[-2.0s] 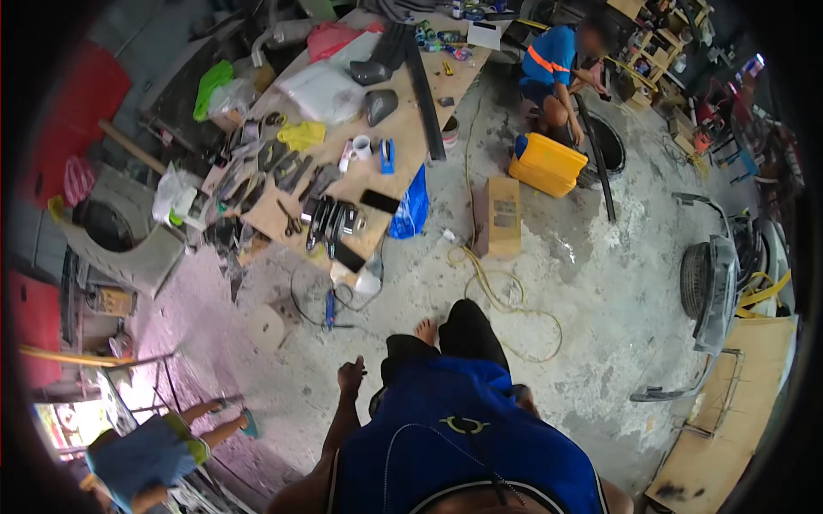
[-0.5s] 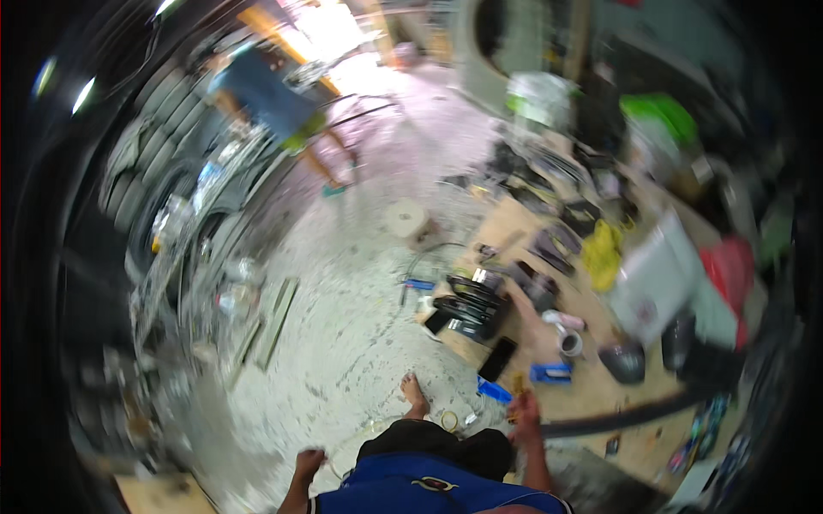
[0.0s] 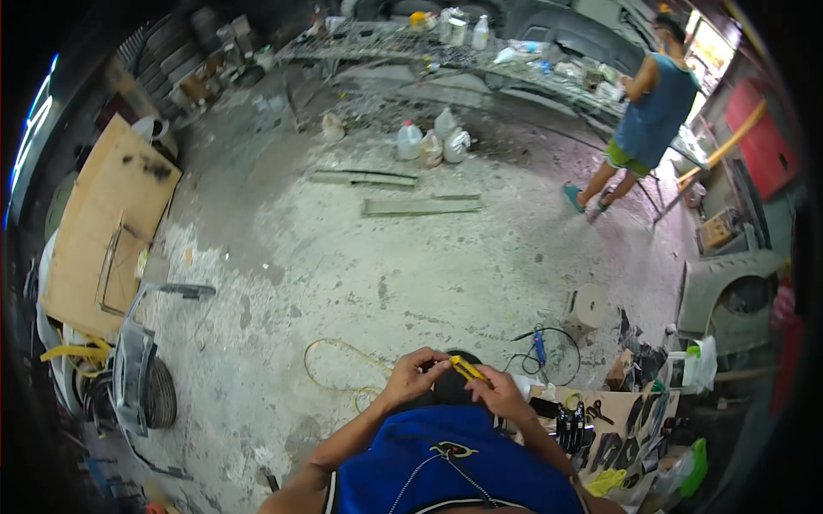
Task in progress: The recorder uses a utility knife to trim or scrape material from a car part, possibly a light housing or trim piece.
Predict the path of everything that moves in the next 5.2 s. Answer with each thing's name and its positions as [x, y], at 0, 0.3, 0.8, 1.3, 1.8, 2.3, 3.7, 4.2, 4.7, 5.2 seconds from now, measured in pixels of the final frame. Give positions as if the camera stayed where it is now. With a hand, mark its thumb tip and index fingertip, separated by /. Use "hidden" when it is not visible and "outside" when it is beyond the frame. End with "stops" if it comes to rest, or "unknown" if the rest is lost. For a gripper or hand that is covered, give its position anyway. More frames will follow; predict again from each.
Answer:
yellow utility knife: [468, 370] [366, 185] [293, 65] [272, 14] [302, 14] [313, 3] [332, 5] outside stops
carbon-fiber covered car part: hidden hidden hidden hidden [338, 35] [338, 35] [334, 32] [322, 16] [323, 10] [328, 4]
left hand: [449, 364]/[449, 360] [401, 278]/[400, 279] [318, 152]/[318, 155] [299, 72]/[301, 74] [291, 58]/[290, 62] [333, 39]/[332, 36] [325, 33]/[332, 36] [311, 18]/[329, 20] [319, 10]/[325, 12] [325, 3]/[329, 5]
right hand: [473, 382]/[468, 369] [426, 290]/[425, 290] [332, 150]/[335, 153] [312, 73]/[312, 79] [316, 62]/[322, 67] [334, 51]/[340, 55] [331, 34]/[335, 35] [335, 17]/[339, 19] stops

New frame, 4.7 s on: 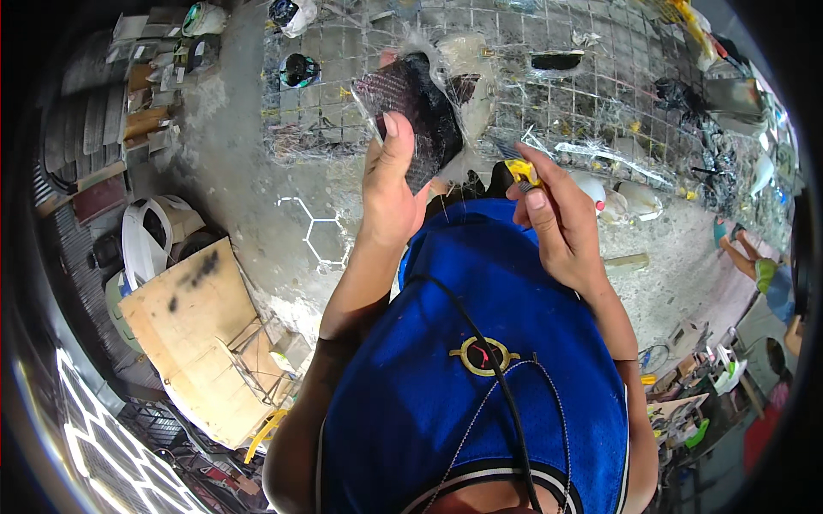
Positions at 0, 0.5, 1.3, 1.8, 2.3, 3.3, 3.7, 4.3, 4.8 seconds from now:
yellow utility knife: [522, 173] [529, 155] [539, 151] [555, 132] [478, 194] [459, 166] [459, 148] [449, 125] [437, 100]
carbon-fiber covered car part: [422, 113] [459, 97] [524, 80] [474, 84] [361, 91] [337, 94] [350, 92] [361, 98] [377, 91]
left hand: [392, 121]/[415, 79] [453, 121]/[439, 50] [536, 90]/[524, 48] [444, 64]/[484, 50] [295, 197]/[270, 84] [374, 136]/[294, 94] [336, 119]/[295, 65] [338, 91]/[374, 68] [340, 70]/[385, 68]
right hand: [525, 198]/[515, 154] [527, 169]/[521, 135] [545, 159]/[533, 126] [570, 152]/[554, 119] [478, 223]/[472, 158] [465, 188]/[454, 137] [468, 168]/[454, 119] [462, 145]/[445, 105] [451, 117]/[432, 87]

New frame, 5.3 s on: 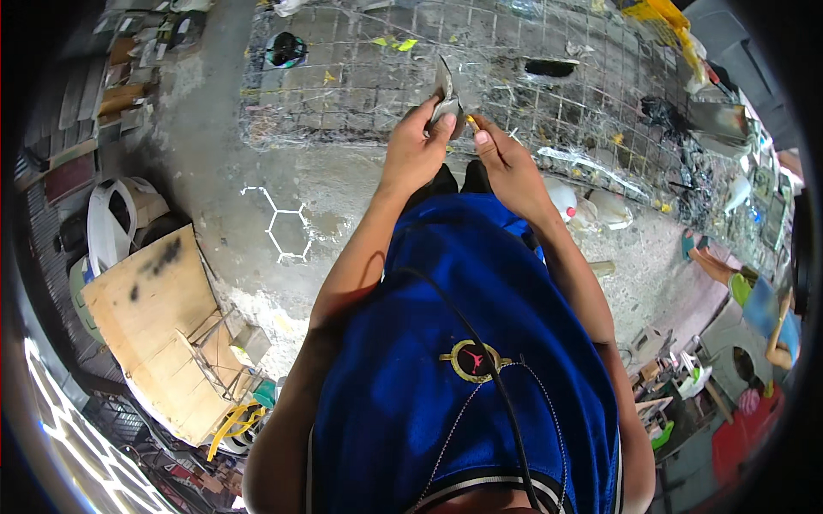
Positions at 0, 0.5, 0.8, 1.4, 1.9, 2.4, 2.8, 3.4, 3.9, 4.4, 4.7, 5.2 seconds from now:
yellow utility knife: [473, 125] [483, 133] [488, 123] [514, 178] [498, 176] [507, 188] [522, 194] [536, 163] [488, 133] [490, 126] [490, 120] [493, 113]
carbon-fiber covered car part: [446, 100] [456, 106] [466, 108] [452, 115] [481, 105] [495, 109] [470, 86] [458, 83] [475, 98] [480, 106] [483, 97] [487, 92]
left hand: [454, 114]/[443, 90] [469, 119]/[455, 114] [470, 108]/[460, 110] [439, 96]/[436, 101] [457, 71]/[458, 97] [483, 85]/[471, 103] [416, 51]/[436, 79] [432, 46]/[422, 77] [462, 74]/[439, 91] [471, 94]/[461, 105] [482, 100]/[470, 111] [481, 87]/[471, 99]
right hand: [477, 133]/[476, 115] [485, 143]/[489, 133] [490, 130]/[502, 136] [515, 148]/[503, 152] [505, 138]/[483, 154] [510, 146]/[498, 162] [528, 157]/[511, 165] [537, 161]/[513, 153] [491, 157]/[498, 128] [490, 146]/[496, 140] [490, 142]/[500, 136] [499, 137]/[503, 133]

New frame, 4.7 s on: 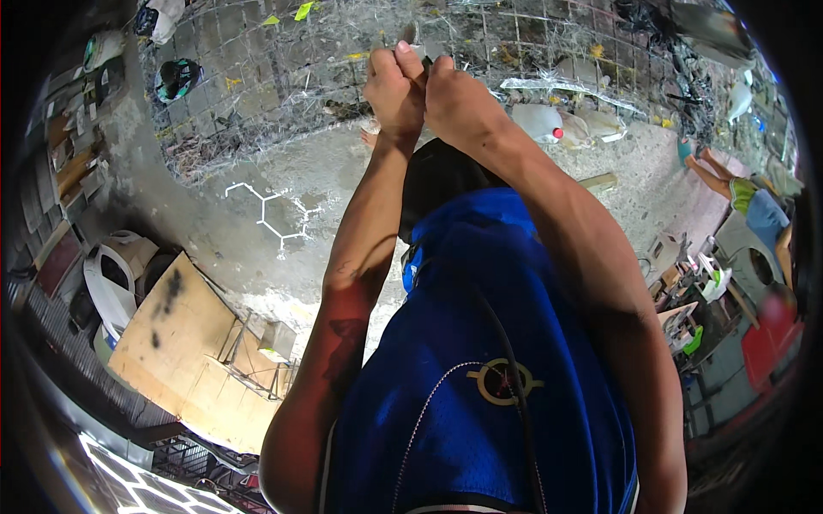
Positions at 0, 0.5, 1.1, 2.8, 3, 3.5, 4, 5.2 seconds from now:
yellow utility knife: [428, 66] [430, 56] [429, 54] [568, 165] [545, 174] [479, 97] [432, 89] hidden
carbon-fiber covered car part: [410, 41] [414, 33] [414, 29] [382, 131] [391, 136] [370, 78] [406, 64] [411, 62]
left hand: [409, 45]/[399, 63] [403, 29]/[396, 47] [406, 27]/[397, 44] [207, 192]/[271, 142] [225, 165]/[279, 131] [296, 84]/[326, 80] [384, 58]/[384, 69] [393, 54]/[397, 65]
right hand: [436, 93]/[447, 81] [445, 83]/[450, 75] [432, 79]/[447, 65] [525, 170]/[544, 125] [493, 182]/[520, 121] [495, 123]/[481, 79] [454, 118]/[442, 83] [457, 95]/[452, 72]

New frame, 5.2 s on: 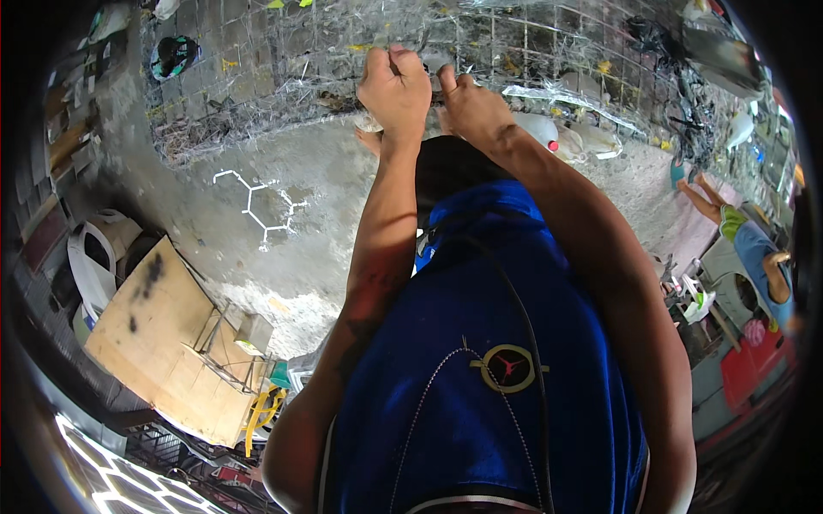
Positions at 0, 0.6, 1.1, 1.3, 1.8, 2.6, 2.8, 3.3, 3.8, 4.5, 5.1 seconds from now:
yellow utility knife: hidden [433, 74] [447, 71] [453, 70] [425, 50] [512, 40] [524, 47] [479, 83] [481, 98] [482, 98] [479, 91]
carbon-fiber covered car part: [414, 59] [400, 60] [400, 58] [376, 56] [374, 47] [412, 58] [414, 63] [413, 64] [443, 71] stops
left hand: [396, 49]/[399, 60] [347, 44]/[361, 54] [348, 32]/[360, 38] [320, 17]/[331, 29] [357, 64]/[319, 43] [410, 70]/[374, 50] [404, 67]/[387, 60] [400, 66]/[383, 58] [453, 106]/[427, 77] stops
right hand: [457, 97]/[454, 74] [456, 100]/[449, 74] [458, 95]/[455, 77] [469, 92]/[463, 71] [391, 77]/[423, 54] [502, 57]/[507, 37] [516, 65]/[524, 41] [480, 101]/[482, 71] [487, 116]/[494, 105] [484, 118]/[497, 110] [491, 110]/[494, 100]

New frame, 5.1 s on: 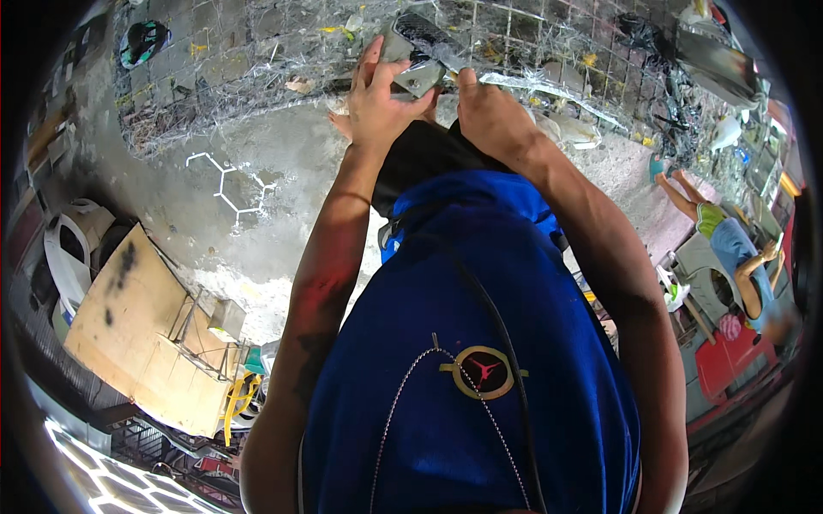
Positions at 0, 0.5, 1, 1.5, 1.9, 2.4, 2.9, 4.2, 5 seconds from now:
yellow utility knife: [455, 77] [461, 80] [585, 80] [551, 55] [618, 67] [545, 104] [533, 92] [438, 191] [443, 181]
carbon-fiber covered car part: [418, 54] [418, 51] [387, 32] [416, 29] [331, 51] [466, 48] [456, 39] [293, 81] [260, 73]
left hand: [431, 87]/[403, 65] [437, 87]/[403, 64] [374, 65]/[344, 43] [390, 69]/[351, 31] [273, 87]/[280, 54] [455, 159]/[372, 65] [362, 62]/[453, 38] [413, 203]/[263, 90] [328, 239]/[205, 114]
right hand: [466, 97]/[470, 87] [470, 102]/[474, 93] [571, 62]/[569, 66] [521, 55]/[523, 44] [598, 62]/[612, 54] [488, 131]/[497, 81] [475, 106]/[488, 78] [434, 238]/[463, 193] [443, 234]/[456, 177]

